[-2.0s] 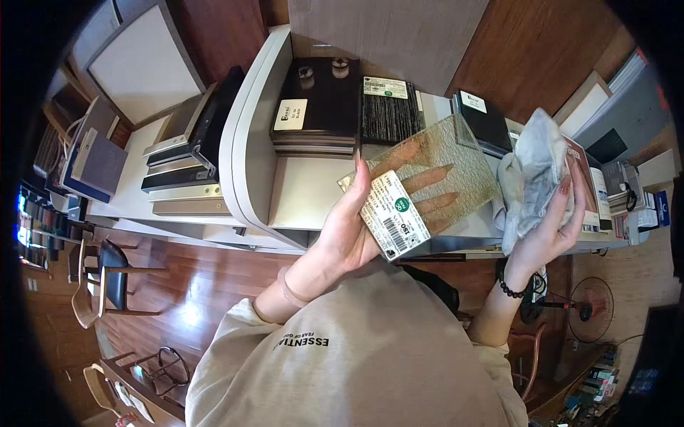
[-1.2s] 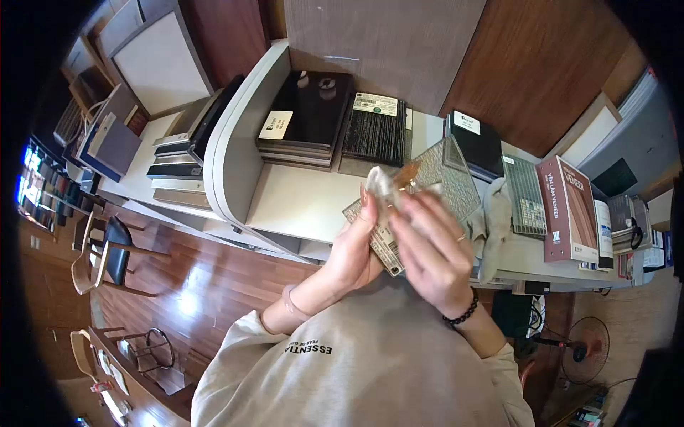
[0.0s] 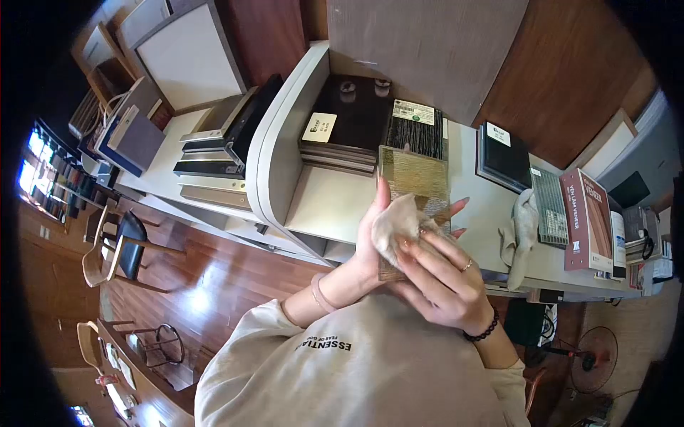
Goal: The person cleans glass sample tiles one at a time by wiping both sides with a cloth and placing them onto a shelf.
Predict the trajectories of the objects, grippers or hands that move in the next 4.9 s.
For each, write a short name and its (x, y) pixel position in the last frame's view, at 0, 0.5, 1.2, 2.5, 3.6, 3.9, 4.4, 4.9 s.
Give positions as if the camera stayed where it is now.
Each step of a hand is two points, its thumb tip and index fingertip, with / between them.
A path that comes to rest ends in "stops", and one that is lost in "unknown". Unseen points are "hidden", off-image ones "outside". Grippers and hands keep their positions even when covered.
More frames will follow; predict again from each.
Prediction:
amber textured glass tile with label: (413, 208) (429, 216) (473, 236) (488, 209) (455, 216) (449, 216) (417, 207) (434, 234)
small grayish cloth: (398, 226) (410, 191) (491, 177) (515, 242) (454, 252) (492, 229) (508, 189) (508, 189)
larger off-white cloth: (520, 235) (520, 235) (520, 235) (520, 235) (520, 235) (520, 235) (528, 224) (545, 229)
left hand: (369, 174)/(439, 178) (387, 188)/(454, 188) (447, 200)/(500, 211) (460, 210)/(443, 159) (409, 183)/(481, 188) (397, 176)/(465, 178) (365, 163)/(437, 162) unknown
right hand: (412, 269)/(407, 251) (419, 244)/(414, 222) (491, 219)/(492, 198) (501, 222)/(503, 197) (468, 285)/(462, 270) (519, 209)/(507, 184) (516, 227)/(537, 205) (562, 228)/(567, 219)

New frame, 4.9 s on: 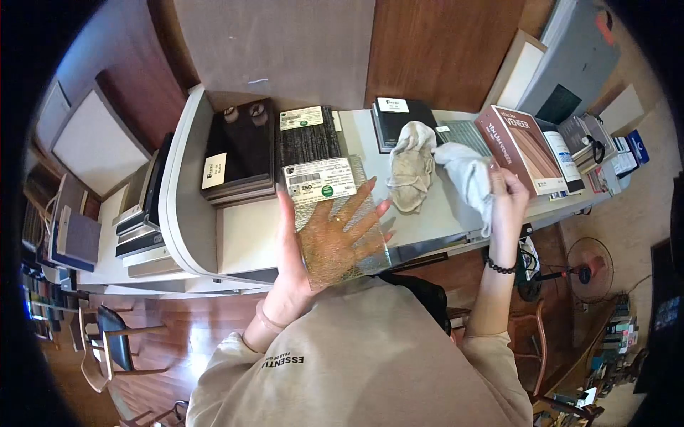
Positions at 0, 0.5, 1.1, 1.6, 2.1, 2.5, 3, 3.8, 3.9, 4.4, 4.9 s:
amber textured glass tile with label: (337, 233) (363, 252) (369, 222) (328, 244) (273, 261) (292, 259) (355, 230) (400, 171) (403, 171) (366, 165) (286, 203)
larger off-white cloth: (468, 178) (321, 175) (318, 192) (306, 204) (416, 211) (397, 254) (393, 276) (420, 185) (423, 183) (416, 164) (384, 162)
right hand: (487, 171)/(491, 159) (366, 226)/(349, 177) (370, 248)/(348, 222) (361, 222)/(332, 204) (440, 196)/(409, 189) (413, 238)/(379, 208) (369, 268)/(368, 223) (416, 164)/(412, 154) (417, 162)/(413, 153) (381, 169)/(389, 153) (365, 199)/(373, 168)

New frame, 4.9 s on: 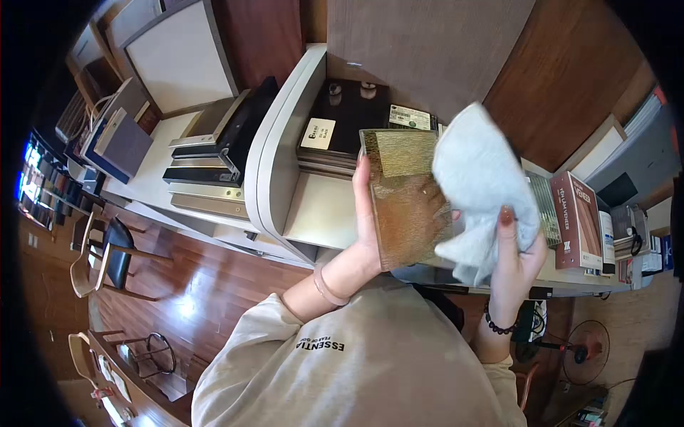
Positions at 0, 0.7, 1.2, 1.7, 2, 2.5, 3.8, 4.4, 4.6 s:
amber textured glass tile with label: (406, 197) (433, 210) (423, 207) (420, 163) (417, 149) (416, 143) stops
larger off-white cloth: (483, 192) (406, 282) (506, 197) stops
left hand: (371, 157)/(441, 154) (389, 174)/(468, 182) (440, 172)/(425, 172) (445, 188)/(407, 161) (430, 202)/(389, 164) (426, 195)/(385, 155) (418, 205)/(385, 167) (418, 209)/(390, 161) (418, 211)/(389, 161)
right hand: (481, 223)/(493, 198) (460, 315)/(441, 308) (464, 280)/(458, 242) (454, 188)/(451, 166) (437, 172)/(439, 155) (417, 175)/(427, 157) (425, 173)/(438, 147) (427, 175)/(435, 153) (427, 175)/(433, 154)

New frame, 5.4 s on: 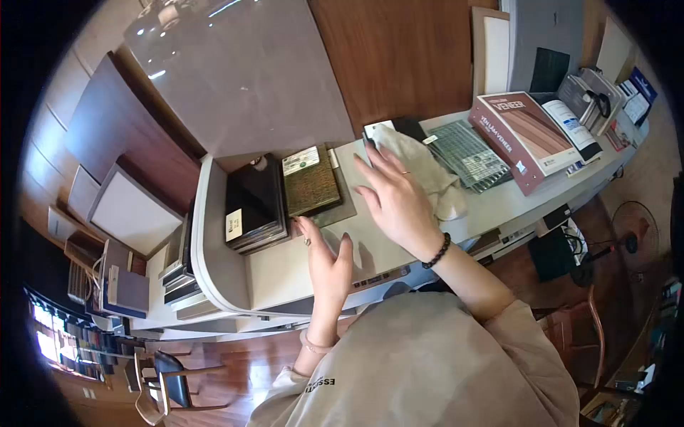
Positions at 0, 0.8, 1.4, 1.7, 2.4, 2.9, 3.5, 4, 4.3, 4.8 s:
clear ribbed glass tile: (466, 153) (473, 138) (297, 255) (283, 264) (285, 268) (318, 256) (357, 241) (337, 269) (309, 253) (325, 249)
small grayish cloth: hidden hidden hidden (394, 202) (392, 171) (409, 177) (327, 180) (274, 239) (274, 271) (320, 285)
left hand: (350, 237)/(313, 214) (442, 226)/(435, 192) (237, 288)/(269, 215) (221, 273)/(255, 224) (223, 272)/(264, 228) unknown
right hand: (368, 190)/(366, 158) (507, 161)/(503, 144) (367, 253)/(349, 258) (408, 191)/(409, 173) (392, 175)/(407, 153) (412, 171)/(420, 147) (361, 169)/(342, 130) (297, 261)/(275, 248) (303, 305)/(281, 294) (337, 273)/(312, 258)

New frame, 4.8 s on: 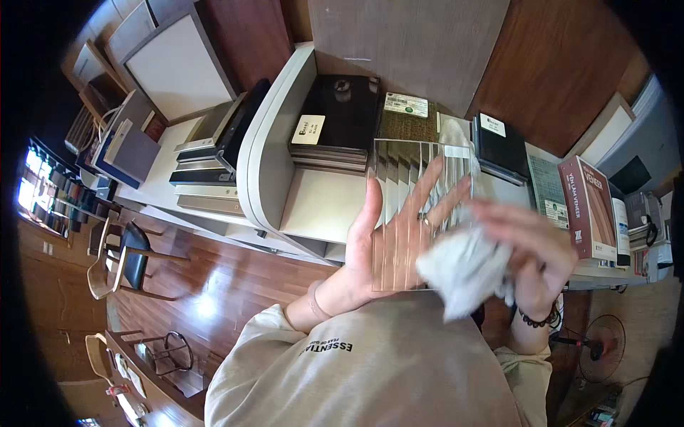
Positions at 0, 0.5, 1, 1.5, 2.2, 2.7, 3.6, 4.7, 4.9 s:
clear ribbed glass tile: (422, 213) (404, 186) (443, 218) (474, 193) (467, 220) (439, 208) (399, 191) (385, 216) (376, 217)
small grayish cloth: (465, 267) (407, 266) (490, 234) (495, 215) (454, 222) (463, 204) (440, 262) (523, 197) (523, 197)
larger off-white cloth: (457, 155) (457, 155) (457, 155) (457, 155) (457, 155) (457, 155) (457, 155) (457, 155) (467, 207)
left hand: (368, 173)/(447, 164) (334, 161)/(414, 126) (422, 202)/(435, 146) (472, 240)/(416, 143) (402, 208)/(504, 170) (349, 176)/(488, 140) (326, 170)/(375, 127) (325, 187)/(367, 152) unknown
right hand: (487, 262)/(477, 236) (437, 289)/(417, 280) (526, 201)/(493, 184) (494, 205)/(505, 179) (460, 266)/(452, 244) (448, 287)/(449, 255) (463, 254)/(455, 238) (484, 194)/(487, 173) (487, 183)/(485, 176)

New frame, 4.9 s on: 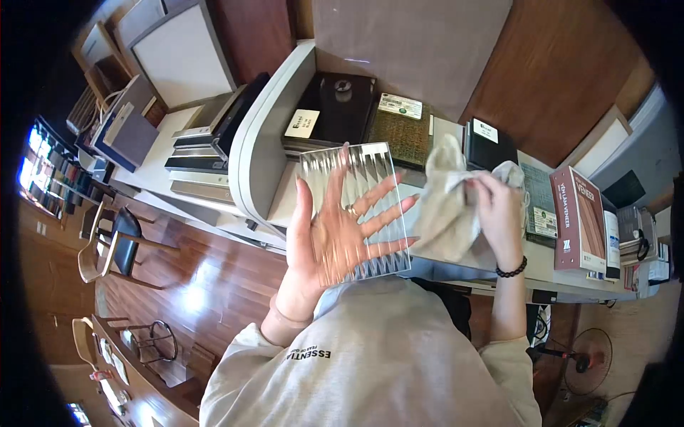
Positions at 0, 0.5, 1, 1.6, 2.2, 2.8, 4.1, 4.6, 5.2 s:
clear ribbed glass tile: (360, 209) (340, 209) hidden hidden (430, 190) (422, 169) (442, 191) (458, 240) (427, 271)
larger off-white cloth: (449, 203) (397, 213) (241, 192) (379, 217) (502, 230) (453, 209) (509, 242) (556, 212) (474, 250)
right hand: (474, 186)/(473, 179) (507, 139)/(501, 139) (324, 212)/(326, 149) (378, 238)/(379, 170) (446, 236)/(470, 185) (454, 202)/(450, 187) (505, 221)/(502, 196) (581, 202)/(580, 184) (453, 268)/(450, 244)

